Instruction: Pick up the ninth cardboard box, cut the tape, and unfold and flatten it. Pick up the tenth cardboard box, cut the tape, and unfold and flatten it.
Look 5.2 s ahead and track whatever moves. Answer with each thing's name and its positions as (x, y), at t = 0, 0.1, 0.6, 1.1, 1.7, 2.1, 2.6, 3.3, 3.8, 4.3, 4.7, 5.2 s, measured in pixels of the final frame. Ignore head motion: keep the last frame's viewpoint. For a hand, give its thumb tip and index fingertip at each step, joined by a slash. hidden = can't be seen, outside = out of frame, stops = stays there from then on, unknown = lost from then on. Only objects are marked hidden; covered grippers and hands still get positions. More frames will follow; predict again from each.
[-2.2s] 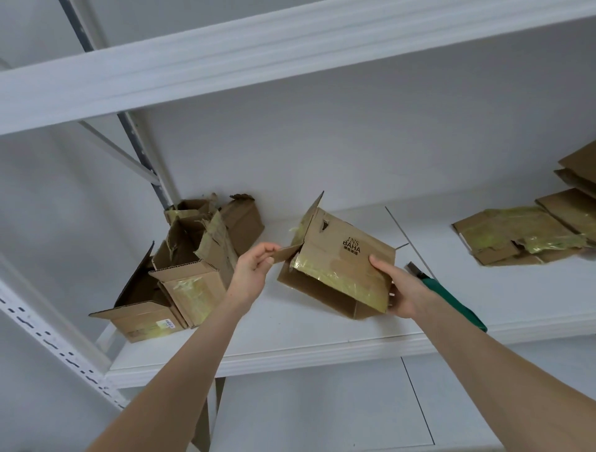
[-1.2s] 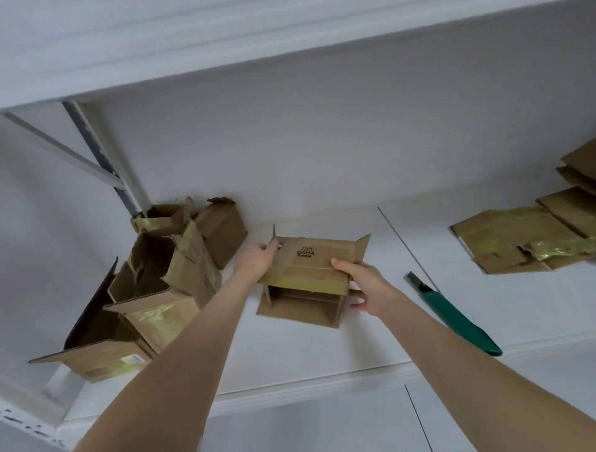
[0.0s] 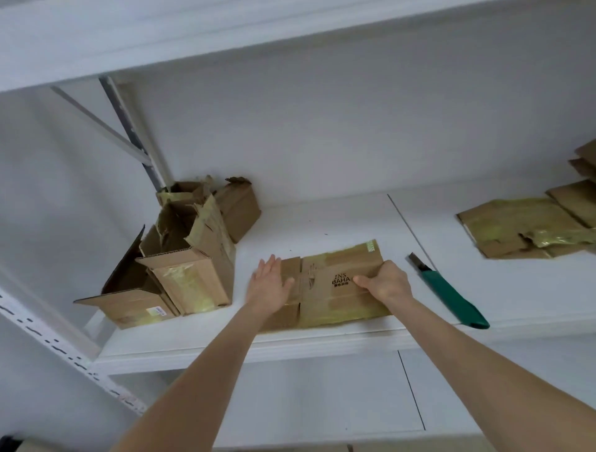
small cardboard box with BAHA logo: (326, 287) (326, 289) (322, 295) (324, 296) (325, 295) (325, 297) (345, 261) (532, 206) (549, 216) (528, 219) stops
taped cardboard box marked 9#: (191, 259) (191, 259) (191, 259) (191, 259) (191, 259) (191, 259) (191, 259) (191, 259) (191, 259) (191, 259) (191, 259) (208, 255)
left hand: (290, 276)/(275, 255) (309, 283)/(297, 259) (308, 290)/(305, 270) (309, 286)/(304, 264) (315, 297)/(304, 271) (300, 285)/(285, 265) (309, 235)/(274, 232) (454, 196)/(436, 199) (470, 214)/(444, 203) (377, 242)/(363, 222) (256, 238)/(246, 210) (218, 243)/(212, 232)
right hand: (353, 275)/(375, 272) (355, 279)/(381, 268) (321, 287)/(321, 267) (319, 287)/(322, 267) (320, 286)/(326, 265) (335, 283)/(349, 267) (364, 243)/(394, 225) (534, 208)/(531, 192) (526, 213)/(526, 200) (424, 225)/(417, 203) (282, 248)/(285, 225) (248, 235)/(258, 241)

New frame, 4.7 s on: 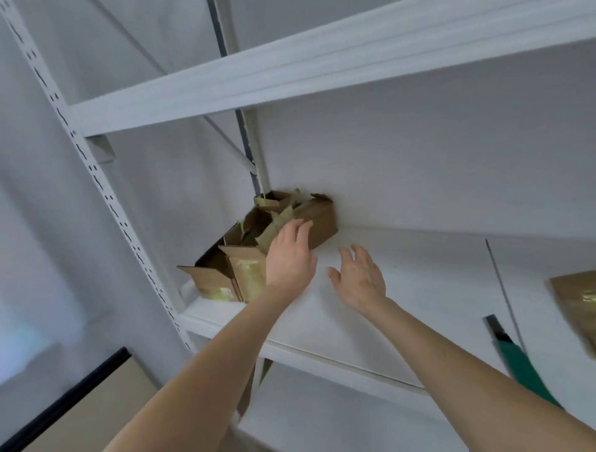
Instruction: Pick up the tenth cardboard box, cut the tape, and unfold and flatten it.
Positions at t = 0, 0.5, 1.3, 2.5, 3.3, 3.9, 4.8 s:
taped cardboard box marked 9#: (259, 256) (279, 257) (366, 271) (387, 271) (375, 269) (375, 266) (355, 249)
green utility knife: (523, 365) (523, 365) hidden (519, 374) (408, 245) (406, 242) (351, 234)
left hand: (307, 250)/(305, 224) (277, 247)/(276, 237) (296, 251)/(301, 264) (350, 276)/(363, 223) (326, 283)/(330, 221) (320, 274)/(319, 218) (305, 267)/(300, 207)
right hand: (329, 265)/(340, 245) (304, 247)/(315, 254) (368, 244)/(402, 260) (493, 363)/(506, 350) (377, 241)/(402, 246) (380, 236)/(401, 245) (349, 238)/(355, 220)

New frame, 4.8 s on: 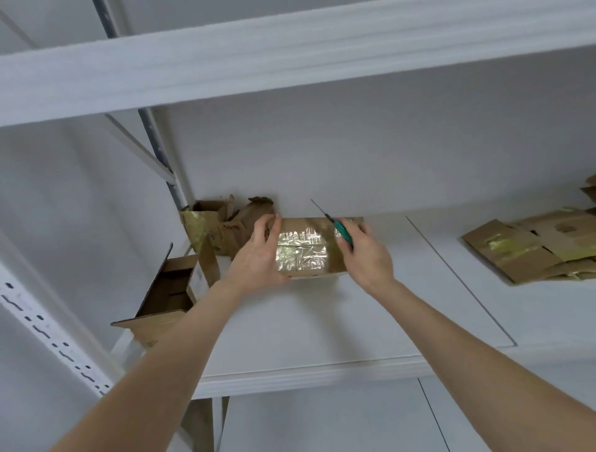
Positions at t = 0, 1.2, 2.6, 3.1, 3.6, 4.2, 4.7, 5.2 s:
taped cardboard box marked 9#: (315, 247) (312, 255) (313, 265) (308, 265) (314, 263) (314, 262) (307, 259) (314, 257)
green utility knife: (342, 231) (338, 265) (342, 287) (331, 289) (360, 281) (376, 283) (366, 281) (376, 274)
left hand: (296, 277)/(275, 213) (281, 289)/(271, 224) (276, 301)/(274, 240) (274, 308)/(264, 245) (273, 301)/(276, 240) (277, 301)/(276, 235) (307, 290)/(296, 230) (307, 287)/(307, 227)
right hand: (341, 235)/(339, 216) (312, 259)/(310, 251) (317, 275)/(315, 270) (307, 279)/(307, 272) (333, 266)/(337, 270) (353, 270)/(353, 270) (342, 268)/(346, 266) (354, 262)/(357, 263)

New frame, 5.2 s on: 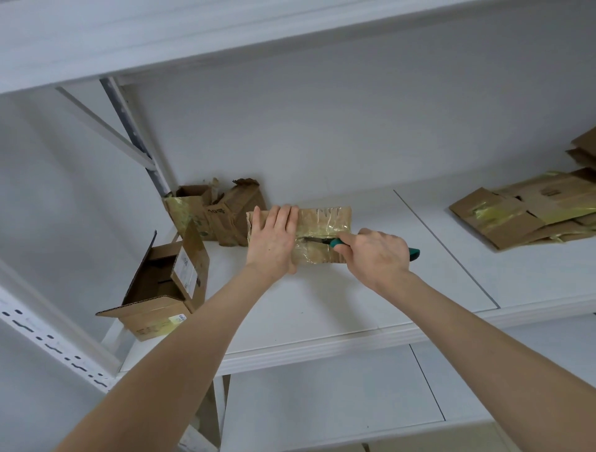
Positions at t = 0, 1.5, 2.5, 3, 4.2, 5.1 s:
taped cardboard box marked 9#: (300, 235) (289, 246) (287, 240) (288, 234) (302, 243) (308, 245)
green utility knife: (361, 247) (353, 256) (358, 271) (358, 280) (371, 283) (344, 258)
left hand: (294, 265)/(290, 204) (301, 283)/(301, 215) (295, 276)/(293, 213) (301, 265)/(294, 201) (320, 272)/(312, 214) (280, 228)/(274, 220)
right hand: (339, 236)/(343, 238) (335, 243)/(335, 247) (351, 257)/(339, 242) (352, 273)/(341, 256) (357, 266)/(360, 272) (340, 245)/(339, 243)

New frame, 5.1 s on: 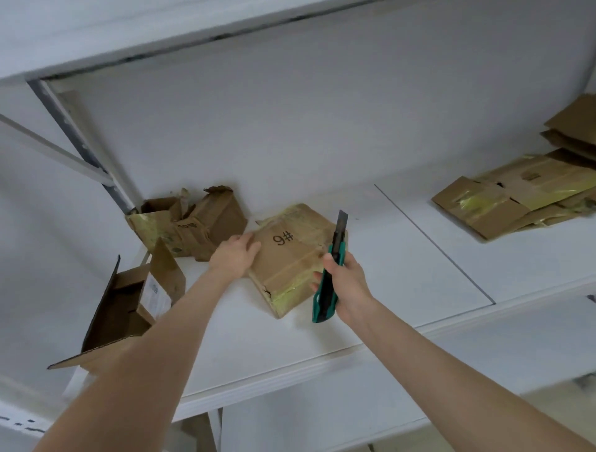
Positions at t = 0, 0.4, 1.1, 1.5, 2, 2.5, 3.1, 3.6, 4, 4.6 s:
taped cardboard box marked 9#: (291, 256) (288, 258) (301, 261) (302, 227) (287, 247) (289, 251) (285, 258) (285, 258) (285, 253) (297, 258)
green utility knife: (331, 268) (364, 253) (363, 274) (372, 212) (367, 249) (380, 290) (373, 297) (358, 316) (378, 298) (444, 281)
left hand: (258, 240)/(251, 231) (281, 276)/(253, 269) (311, 206)/(285, 205) (244, 202)/(237, 207) (323, 279)/(301, 196) (292, 298)/(279, 215) (289, 303)/(277, 225) (286, 301)/(274, 228) (286, 295)/(276, 223) (333, 295)/(304, 229)
right hand: (325, 255)/(323, 252) (354, 242)/(354, 241) (354, 243)/(346, 262) (341, 210)/(354, 214) (334, 250)/(344, 242) (360, 269)/(351, 244) (352, 270)/(335, 246) (339, 302)/(325, 275) (359, 284)/(344, 261) (419, 273)/(414, 256)

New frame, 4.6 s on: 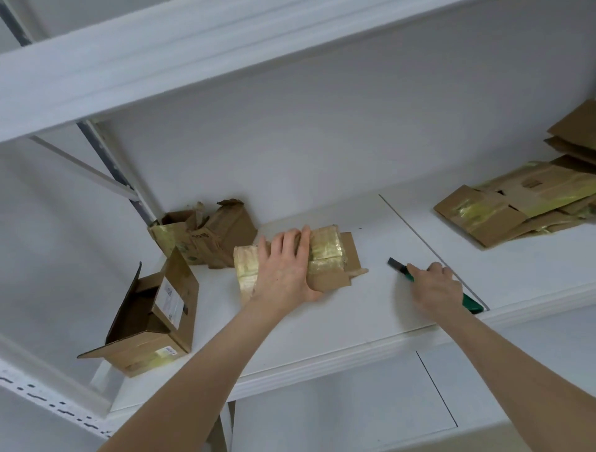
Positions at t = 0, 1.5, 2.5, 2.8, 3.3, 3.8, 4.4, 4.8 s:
taped cardboard box marked 9#: (293, 264) (287, 264) (303, 286) (298, 283) (286, 260) (274, 253) (300, 303) (302, 310)
left hand: (326, 298)/(301, 237) (280, 250)/(287, 215) (295, 238)/(287, 244) (307, 245)/(296, 249) (269, 266)/(205, 246) (254, 265)/(196, 232) (240, 343)/(263, 330) (297, 316)/(286, 278)
right hand: (414, 279)/(411, 263) (318, 262)/(330, 253) (358, 303)/(345, 268) (315, 278)/(351, 227) (345, 245)/(335, 245) (326, 244)/(320, 232) (337, 273)/(339, 283) (341, 293)/(350, 288)

